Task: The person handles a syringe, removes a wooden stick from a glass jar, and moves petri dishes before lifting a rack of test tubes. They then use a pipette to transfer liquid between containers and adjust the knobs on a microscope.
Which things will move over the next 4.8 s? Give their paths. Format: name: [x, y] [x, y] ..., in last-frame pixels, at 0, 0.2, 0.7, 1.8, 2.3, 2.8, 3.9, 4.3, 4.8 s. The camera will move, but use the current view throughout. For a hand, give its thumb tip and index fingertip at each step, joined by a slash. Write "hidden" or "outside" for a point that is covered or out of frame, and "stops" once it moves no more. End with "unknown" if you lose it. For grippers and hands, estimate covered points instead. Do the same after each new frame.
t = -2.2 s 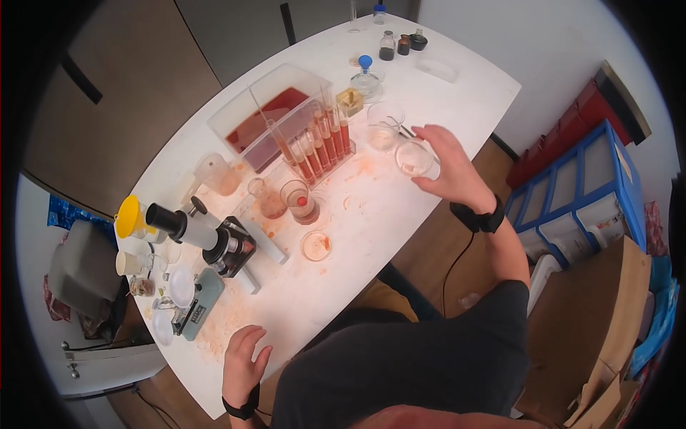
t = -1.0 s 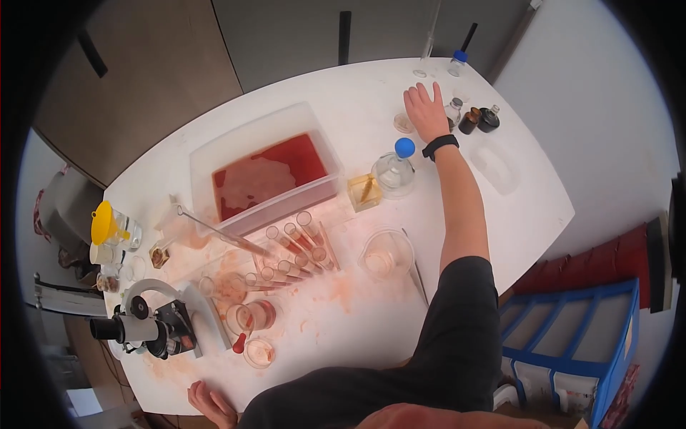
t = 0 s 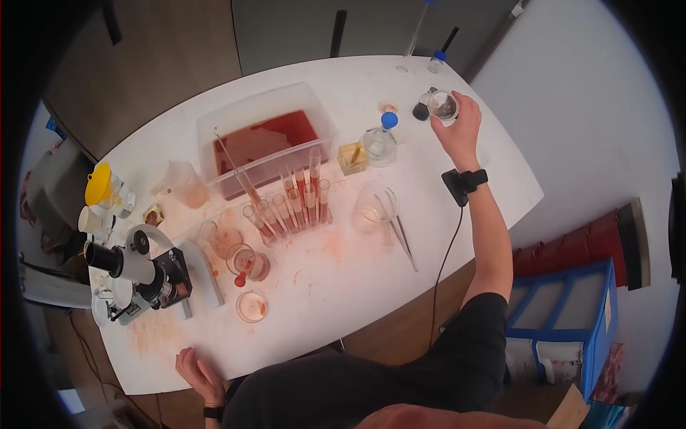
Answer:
small glass petri dish with orange stains: [443, 106] [456, 136] [306, 294] [282, 298] stops
empty clear glass petri dish: hidden hidden hidden [405, 134] [408, 133] hidden [465, 130] [355, 282] [211, 352]
left hand: [199, 362]/[191, 351] [199, 367]/[192, 355] [162, 379]/[157, 367] [185, 365]/[171, 351] [186, 363]/[172, 351] [186, 364]/[172, 352] [188, 365]/[175, 353] [184, 373]/[174, 360] [168, 374]/[163, 363]
right hand: [434, 119]/[450, 93] [443, 153]/[468, 122] [316, 310]/[296, 280] [409, 147]/[407, 124] [408, 144]/[411, 118] [397, 134]/[409, 111] [458, 143]/[472, 117] [368, 306]/[366, 246] [233, 364]/[196, 340]

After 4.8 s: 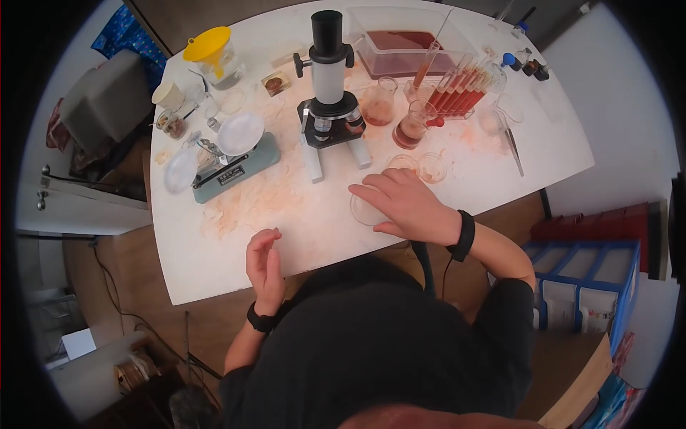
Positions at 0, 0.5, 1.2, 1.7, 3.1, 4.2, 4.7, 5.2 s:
empty clear glass petri dish: [370, 205] [346, 209] [350, 210] [171, 190] [176, 168] stops
left hand: [274, 252]/[272, 235] [265, 252]/[259, 237] [349, 234]/[365, 192] [183, 205]/[158, 157] [177, 185]/[162, 135] stops
right hand: [381, 228]/[355, 189] [373, 224]/[360, 186] [479, 193]/[472, 196] [454, 199]/[448, 200] [453, 193]/[450, 194] unknown

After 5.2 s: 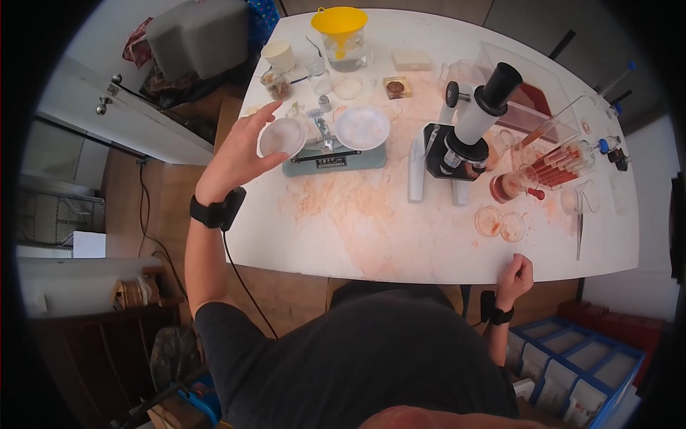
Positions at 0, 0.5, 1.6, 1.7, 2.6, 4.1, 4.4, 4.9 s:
empty clear glass petri dish: [282, 139] [280, 142] [284, 139] [284, 139] [365, 129] [355, 128] [353, 122] [350, 133]
left hand: [279, 156]/[280, 102] [280, 155]/[283, 103] [286, 151]/[285, 101] [286, 150]/[285, 99] [356, 129]/[377, 82] [265, 235]/[266, 234] unknown
right hand: [518, 256]/[515, 255] [522, 255]/[517, 255] [520, 247]/[520, 243] [520, 248]/[519, 244] [515, 248]/[515, 244] [364, 150]/[363, 147] [361, 141]/[363, 139] [361, 150]/[358, 145]

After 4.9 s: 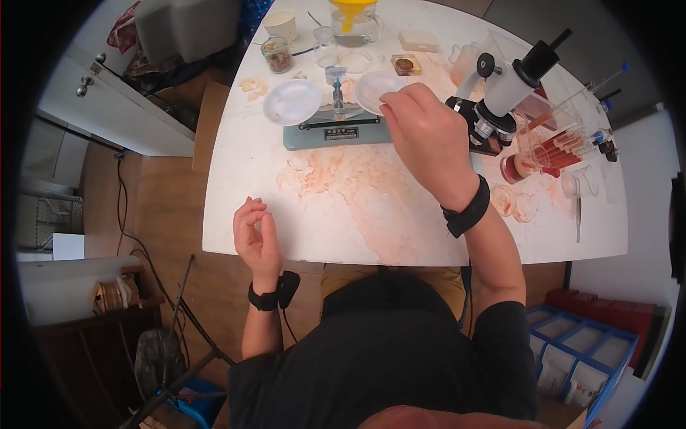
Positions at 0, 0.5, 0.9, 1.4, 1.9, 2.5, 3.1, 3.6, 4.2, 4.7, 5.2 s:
empty clear glass petri dish: [381, 92] [381, 92] [382, 87] [379, 93] [381, 93] [383, 93] [383, 92] [382, 93] [387, 91] [388, 91] [401, 151]
right hand: [392, 112]/[390, 106] [393, 114]/[383, 100] [391, 109]/[382, 97] [396, 113]/[384, 100] [395, 112]/[382, 101] [396, 113]/[385, 102] [394, 115]/[384, 103] [395, 114]/[384, 102] [398, 117]/[385, 104] [398, 119]/[389, 107] [416, 191]/[408, 180]

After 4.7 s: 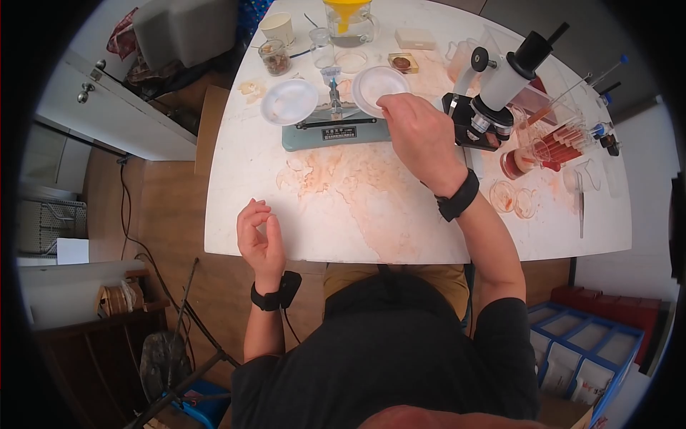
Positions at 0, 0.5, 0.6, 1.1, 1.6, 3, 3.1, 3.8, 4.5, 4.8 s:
empty clear glass petri dish: [383, 89] [396, 147] [411, 170] [439, 212] [446, 215] [458, 212] [454, 213] [373, 183] [285, 99] [293, 101]
left hand: [271, 217]/[271, 216] [274, 190]/[265, 147] [277, 163]/[272, 110] [281, 140]/[291, 77] [286, 136]/[297, 70] [302, 142]/[316, 85] [330, 168]/[354, 129] [343, 213]/[360, 205] [270, 113]/[270, 110] [278, 116]/[278, 112]
right hand: [394, 116]/[384, 105] [413, 187]/[404, 176] [426, 214]/[418, 201] [448, 256]/[445, 244] [453, 254]/[453, 243] [462, 251]/[464, 242] [459, 252]/[462, 242] [457, 257]/[459, 249] [483, 242]/[487, 240] [479, 239]/[483, 237]

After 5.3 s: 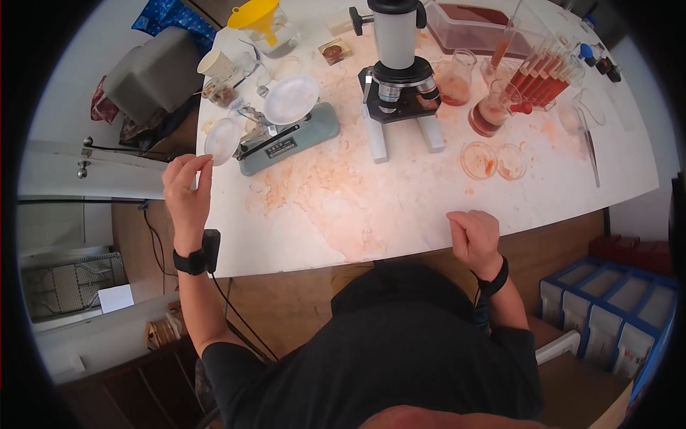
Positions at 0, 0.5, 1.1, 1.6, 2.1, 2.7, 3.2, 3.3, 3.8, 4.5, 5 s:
empty clear glass petri dish: [222, 142] [221, 141] [220, 141] [220, 141] [218, 139] [281, 104] [284, 100] stops
left hand: [208, 164]/[207, 158] [215, 161]/[213, 156] [216, 158]/[214, 155] [216, 159]/[214, 155] [217, 159]/[214, 156] [274, 126]/[272, 121] [274, 141]/[273, 127] [271, 135]/[270, 120] [283, 122]/[286, 115] [297, 113]/[294, 110] [299, 112]/[293, 107]

